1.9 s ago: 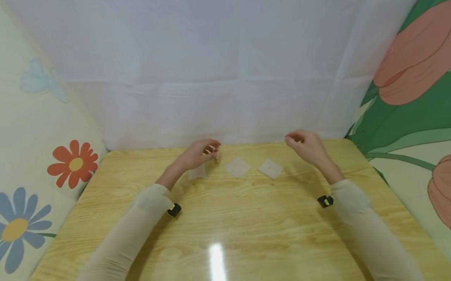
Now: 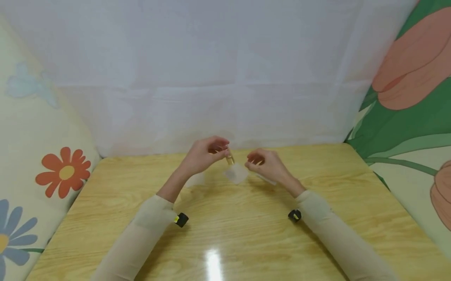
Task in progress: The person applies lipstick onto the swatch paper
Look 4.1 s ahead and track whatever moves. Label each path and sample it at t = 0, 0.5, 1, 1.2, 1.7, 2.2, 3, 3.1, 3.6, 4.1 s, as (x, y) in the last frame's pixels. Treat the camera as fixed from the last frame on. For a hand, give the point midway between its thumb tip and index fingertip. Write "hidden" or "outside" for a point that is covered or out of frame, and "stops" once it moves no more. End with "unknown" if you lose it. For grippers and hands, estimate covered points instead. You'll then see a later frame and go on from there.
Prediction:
red lipstick in gold tube: (230, 159) (235, 155) (237, 156) (238, 156) (238, 156) (239, 157) (239, 157) (239, 157) (238, 157) (243, 158)
clear pink lipstick cap: (228, 154) (233, 151) (234, 152) (234, 152) (234, 152) (234, 153) (235, 153) (235, 153) (231, 151) (208, 138)
left hand: (215, 148) (219, 149) (221, 150) (221, 150) (220, 149) (221, 150) (220, 150) (220, 150) (219, 148) (198, 135)
right hand: (231, 161) (222, 159) (222, 159) (223, 159) (223, 160) (224, 160) (224, 160) (224, 160) (225, 161) (231, 164)

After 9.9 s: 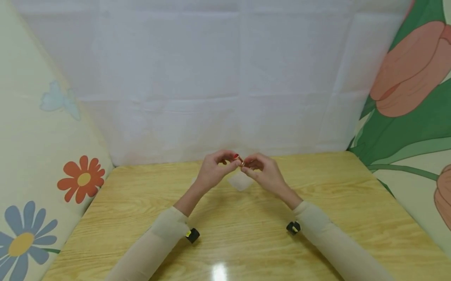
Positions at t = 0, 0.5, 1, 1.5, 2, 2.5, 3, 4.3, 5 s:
red lipstick in gold tube: (240, 161) (240, 161) (241, 160) (241, 160) (242, 157) (242, 158) (254, 153) (279, 152) (279, 163)
left hand: (225, 160) (224, 159) (224, 158) (225, 159) (225, 157) (225, 158) (226, 157) (249, 174) (255, 176)
right hand: (228, 165) (228, 165) (228, 165) (228, 165) (233, 158) (236, 156) (248, 150) (271, 142) (268, 152)

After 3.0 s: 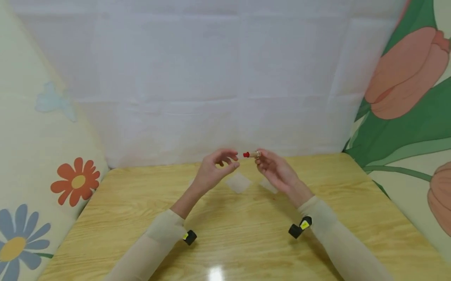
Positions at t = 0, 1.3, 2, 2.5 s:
red lipstick in gold tube: (252, 155) (277, 154) (277, 164) (275, 167)
left hand: (224, 158) (247, 175) (253, 178) (251, 180)
right hand: (246, 151) (269, 143) (266, 154) (262, 157)

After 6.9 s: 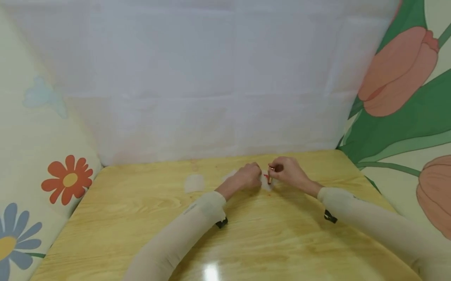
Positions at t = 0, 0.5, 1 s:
red lipstick in gold tube: (270, 176) (274, 166) (272, 160)
left hand: (243, 179) (243, 180) (233, 175)
right hand: (254, 168) (256, 159) (254, 152)

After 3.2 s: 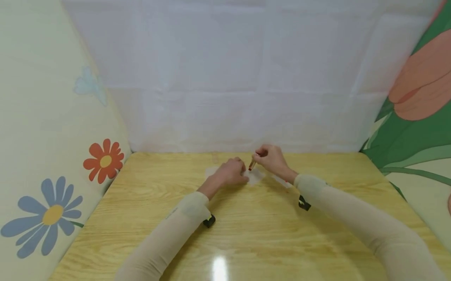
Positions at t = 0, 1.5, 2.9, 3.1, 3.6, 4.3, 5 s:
red lipstick in gold tube: (252, 163) (253, 165) (255, 173) (256, 174) (262, 170) (266, 163) (262, 159)
left hand: (232, 174) (232, 175) (230, 175) (230, 175) (230, 175) (230, 172) (207, 166)
right hand: (239, 155) (238, 157) (241, 164) (242, 166) (246, 162) (249, 153) (245, 151)

